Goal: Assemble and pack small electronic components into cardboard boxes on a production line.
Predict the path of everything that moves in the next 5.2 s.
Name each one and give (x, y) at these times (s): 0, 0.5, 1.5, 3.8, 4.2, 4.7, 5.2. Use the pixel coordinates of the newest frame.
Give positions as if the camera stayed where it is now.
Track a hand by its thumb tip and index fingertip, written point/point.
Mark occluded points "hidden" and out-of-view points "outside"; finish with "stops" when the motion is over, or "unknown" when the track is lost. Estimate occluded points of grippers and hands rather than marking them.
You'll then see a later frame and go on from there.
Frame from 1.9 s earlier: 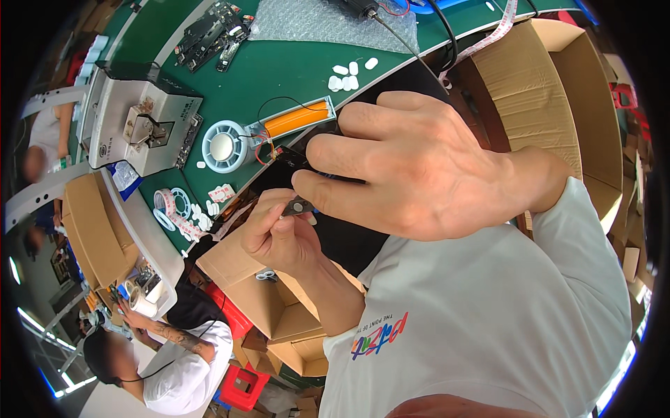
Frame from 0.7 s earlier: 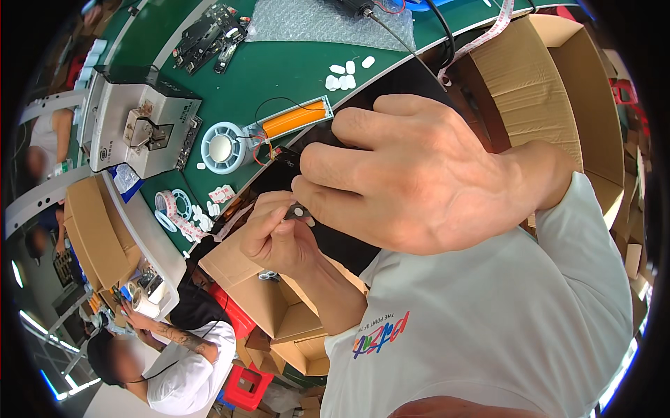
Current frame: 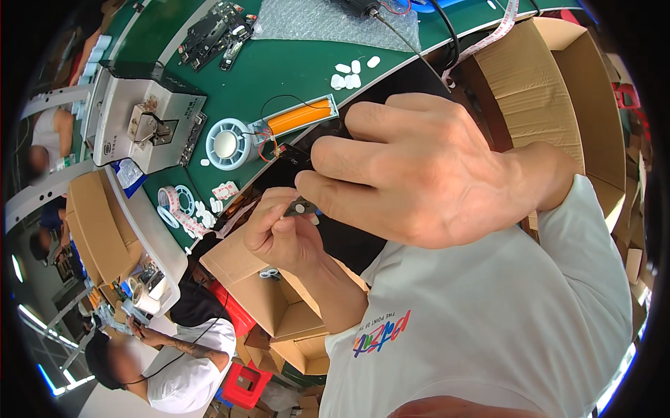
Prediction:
blue-handled flush cutters: (303, 208) (301, 215) (319, 201) (324, 154) (318, 161) (334, 195) (325, 170)
tiny white connector piece: hidden (279, 225) hidden (310, 196) (306, 201) (289, 224) (288, 221)
left hand: (285, 221)/(281, 208) (277, 232)/(279, 214) (300, 204)/(307, 189) (312, 196)/(302, 176) (301, 204)/(297, 192) (281, 227)/(292, 217) (278, 223)/(287, 216)
right hand: (350, 181)/(333, 175) (342, 184)/(324, 179) (331, 203)/(299, 194) (319, 196)/(316, 195) (319, 206)/(313, 200) (375, 177)/(335, 166) (350, 189)/(322, 177)

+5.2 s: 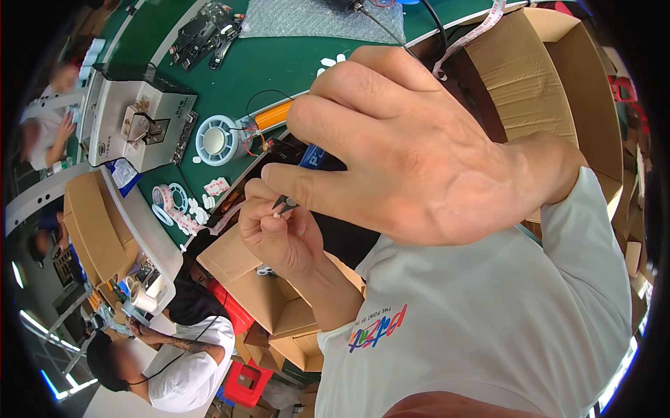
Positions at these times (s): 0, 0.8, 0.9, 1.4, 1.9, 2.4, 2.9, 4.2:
blue-handled flush cutters: (308, 162) (301, 178) (301, 179) (300, 181) (303, 168) (280, 188) (294, 192) (299, 188)
tiny white connector piece: (276, 214) (275, 219) (275, 220) (274, 219) (263, 209) (261, 199) (268, 203) (271, 201)
left hand: (266, 217)/(275, 209) (261, 214)/(273, 208) (261, 217)/(274, 209) (260, 213)/(280, 209) (255, 206)/(279, 215) (251, 201)/(278, 206) (257, 205)/(281, 207) (271, 203)/(262, 196)
right hand: (333, 179)/(305, 169) (325, 184)/(313, 179) (326, 185)/(313, 180) (324, 174)/(306, 176) (314, 172)/(286, 167) (307, 172)/(282, 154) (333, 189)/(348, 182) (328, 181)/(348, 177)

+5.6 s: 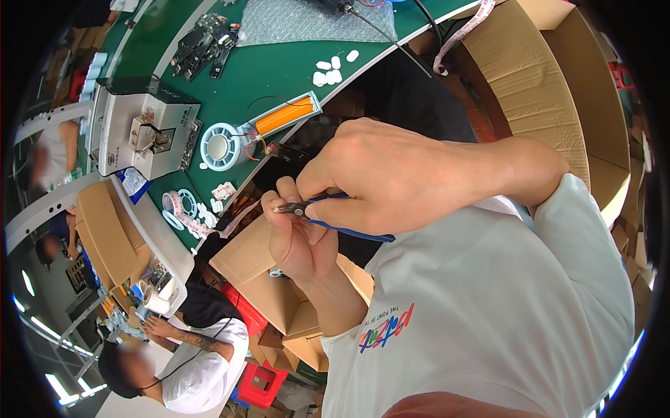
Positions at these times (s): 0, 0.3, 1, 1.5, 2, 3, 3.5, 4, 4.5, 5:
blue-handled flush cutters: (319, 212) (318, 211) (315, 212) (323, 215) (320, 204) (323, 206) (323, 205) (334, 181) (336, 150) (348, 145)
tiny white connector piece: (276, 210) (281, 212) (274, 209) (282, 213) (280, 208) (282, 201) (284, 201) (283, 200) (289, 196) (295, 195)
left hand: (269, 211)/(277, 208) (272, 215)/(281, 209) (268, 215)/(283, 209) (274, 218)/(290, 213) (275, 214)/(289, 207) (272, 207)/(285, 198) (271, 205)/(288, 201) (278, 205)/(281, 196) (289, 202)/(286, 193) (300, 200)/(289, 194)
right hand: (328, 205)/(348, 201) (335, 205)/(354, 199) (325, 211)/(334, 211) (335, 212)/(357, 206) (333, 207)/(341, 207) (336, 198)/(361, 195) (336, 196)/(357, 193) (339, 176)/(350, 180) (335, 173)/(331, 168) (355, 180)/(345, 160)

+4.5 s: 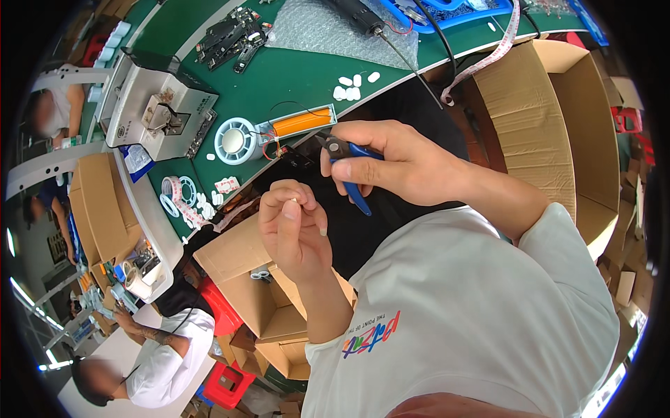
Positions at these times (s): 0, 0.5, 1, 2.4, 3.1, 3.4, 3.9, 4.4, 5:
blue-handled flush cutters: (347, 163) (357, 160) (355, 190) (341, 165) (321, 70) (323, 74) (316, 126) (308, 170) (307, 119)
tiny white connector piece: (294, 200) (299, 200) (299, 204) (298, 188) (249, 189) (259, 186) (274, 178) (273, 190) (273, 184)
left hand: (293, 205)/(292, 196) (303, 205)/(294, 197) (302, 208)/(293, 200) (295, 194)/(292, 184) (246, 197)/(237, 191) (257, 194)/(248, 190) (271, 185)/(263, 179) (271, 195)/(267, 184) (274, 191)/(268, 184)
right hand: (343, 184)/(339, 179) (359, 193)/(352, 173) (362, 198)/(344, 171) (355, 170)/(338, 151) (322, 98)/(313, 69) (319, 97)/(312, 72) (324, 140)/(312, 118) (326, 167)/(300, 150) (328, 133)/(307, 111)

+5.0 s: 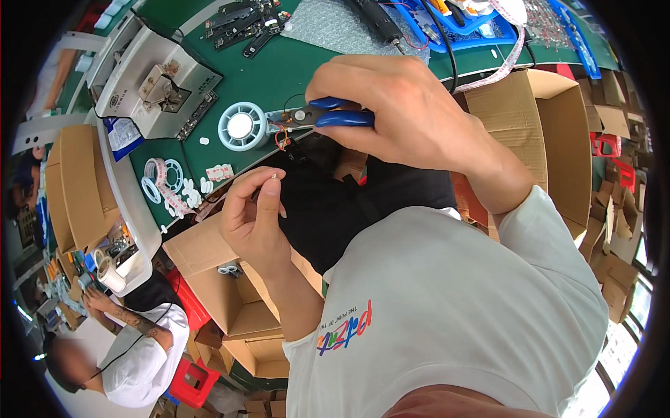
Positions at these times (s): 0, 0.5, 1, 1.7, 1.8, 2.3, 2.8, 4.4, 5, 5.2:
blue-handled flush cutters: (326, 114) (325, 136) (325, 139) (333, 107) (321, 107) (327, 75) (327, 80) (321, 73) (320, 114) (319, 113)
tiny white connector piece: (274, 176) (283, 164) (281, 157) (265, 180) (248, 177) hidden hidden hidden hidden hidden
light blue handheld fan housing with orange battery: (274, 122) (274, 122) (274, 122) (274, 122) (274, 122) (283, 79) (284, 78) (277, 80) stops
narrow black circuit board: (293, 153) (293, 153) (293, 153) (293, 153) (293, 153) (302, 137) (302, 136) (286, 153) (296, 156) (296, 157)
left hand: (274, 183)/(269, 175) (280, 172)/(273, 164) (279, 164)/(275, 154) (263, 187)/(258, 182) (251, 182)/(245, 178) (239, 130)/(236, 125) (254, 110)/(249, 107) (280, 122)/(277, 112) (284, 127)/(288, 110) (284, 126)/(288, 109)
right hand: (342, 131)/(329, 106) (342, 139)/(329, 116) (345, 143)/(332, 119) (336, 116)/(329, 87) (331, 113)/(324, 85) (327, 93)/(331, 63) (322, 105)/(328, 69) (318, 96)/(325, 63) (329, 114)/(324, 93) (327, 113)/(323, 94)

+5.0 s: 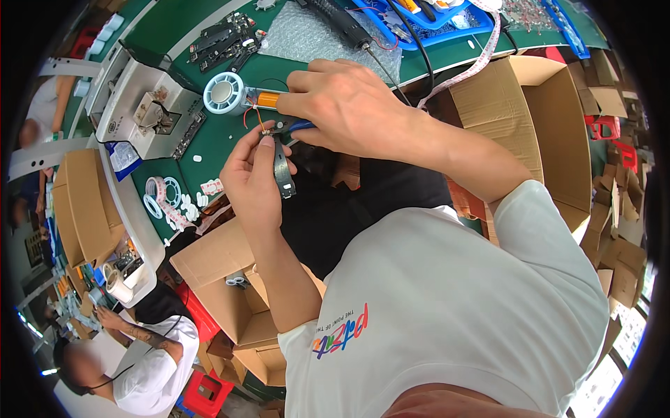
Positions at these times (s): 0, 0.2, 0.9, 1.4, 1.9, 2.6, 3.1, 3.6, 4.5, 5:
blue-handled flush cutters: (296, 125) (295, 125) (294, 125) (314, 114) (315, 72) stops
light blue handheld fan housing with orange battery: (254, 98) (254, 98) (254, 98) (254, 98) (254, 98) (249, 144) (241, 157) (248, 160) stops
narrow black circuit board: (282, 167) (282, 168) (283, 168) (253, 174) hidden hidden hidden hidden hidden hidden
left hand: (268, 141)/(271, 124) (267, 140)/(271, 123) (269, 139)/(273, 126) (235, 150)/(232, 136) (213, 145)/(201, 134) (228, 159)/(244, 129) (223, 167)/(246, 140) (232, 173)/(253, 146) (241, 175)/(250, 150) (238, 173)/(256, 151)
right hand: (308, 124)/(300, 105) (306, 124)/(299, 106) (306, 125)/(299, 107) (315, 112)/(307, 95) (286, 71)/(291, 51) (266, 138)/(269, 131) (297, 189)/(266, 150) (304, 210)/(263, 163) (308, 206)/(270, 171) (303, 206)/(270, 178)

